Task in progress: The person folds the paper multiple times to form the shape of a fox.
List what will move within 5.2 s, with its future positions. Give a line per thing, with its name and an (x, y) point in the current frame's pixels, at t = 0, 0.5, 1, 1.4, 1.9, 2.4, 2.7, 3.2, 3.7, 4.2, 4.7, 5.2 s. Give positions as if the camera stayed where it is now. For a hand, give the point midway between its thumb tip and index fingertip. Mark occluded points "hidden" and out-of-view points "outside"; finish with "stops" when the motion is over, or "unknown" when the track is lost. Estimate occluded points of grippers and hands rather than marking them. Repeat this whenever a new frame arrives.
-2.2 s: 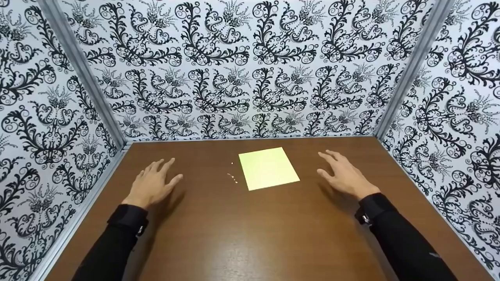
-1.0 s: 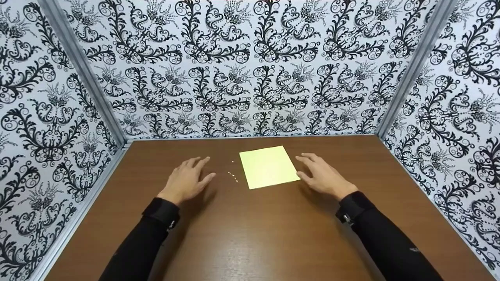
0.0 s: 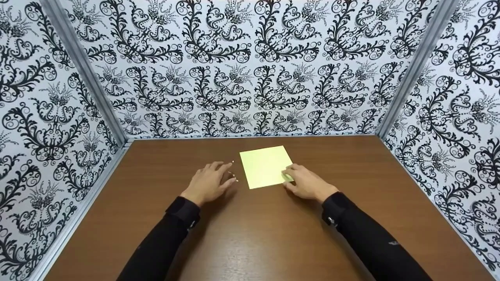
yellow square paper: (269, 167) (267, 167) (264, 175) (263, 181) (262, 185) (262, 186) (262, 188) (262, 188) (262, 189) (262, 190) (261, 190) (260, 194)
left hand: (234, 173) (241, 177) (244, 181) (245, 184) (245, 188) (245, 192) (245, 194) (244, 198) (245, 204) (244, 204) (244, 203) (249, 198)
right hand: (285, 180) (285, 183) (285, 188) (285, 192) (285, 194) (280, 190) (280, 188) (279, 191) (278, 196) (280, 201) (279, 204) (278, 206)

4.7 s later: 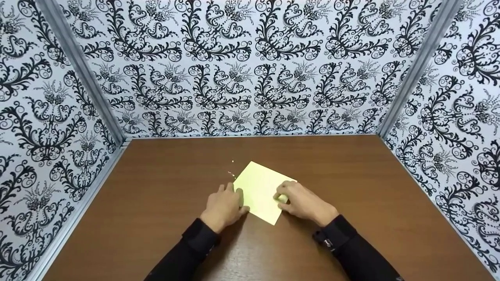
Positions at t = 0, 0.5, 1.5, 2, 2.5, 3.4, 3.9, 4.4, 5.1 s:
left hand: (244, 204) (249, 199) (248, 203) (248, 203) (245, 195) (244, 178) (244, 178) stops
right hand: (279, 205) (279, 207) (274, 211) (273, 215) stops

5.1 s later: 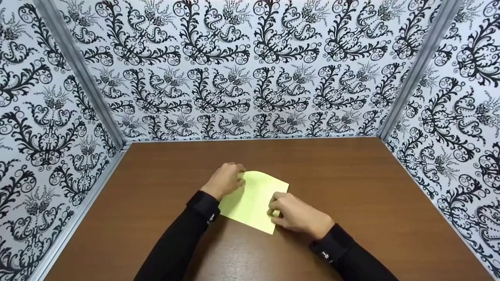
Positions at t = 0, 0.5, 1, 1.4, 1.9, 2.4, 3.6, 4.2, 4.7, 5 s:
left hand: (246, 179) (242, 177) (245, 172) (246, 170) (248, 175) (249, 188) (253, 209) (253, 212) (254, 213) (255, 216)

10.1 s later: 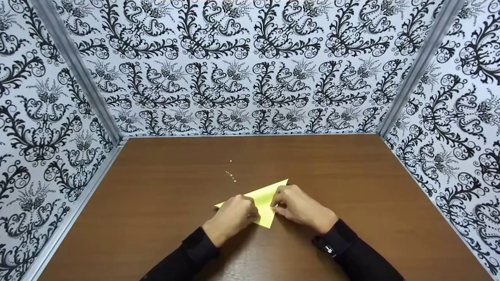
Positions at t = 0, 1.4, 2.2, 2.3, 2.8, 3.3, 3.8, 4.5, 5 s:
right hand: (274, 211) (260, 192) (257, 191) (256, 191) (257, 191) (259, 190) (267, 187) (280, 183) (289, 180)

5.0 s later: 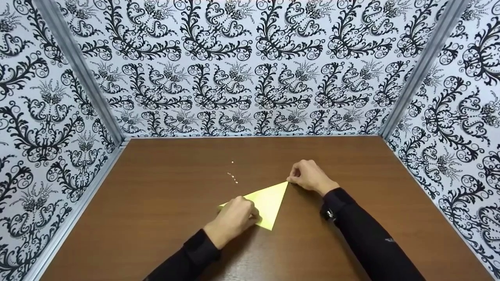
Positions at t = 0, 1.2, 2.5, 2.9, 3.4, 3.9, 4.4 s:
left hand: (260, 221) (261, 222) (261, 222) (259, 219) (255, 206) (252, 204) (252, 203)
right hand: (291, 182) (281, 186) (274, 211) stops

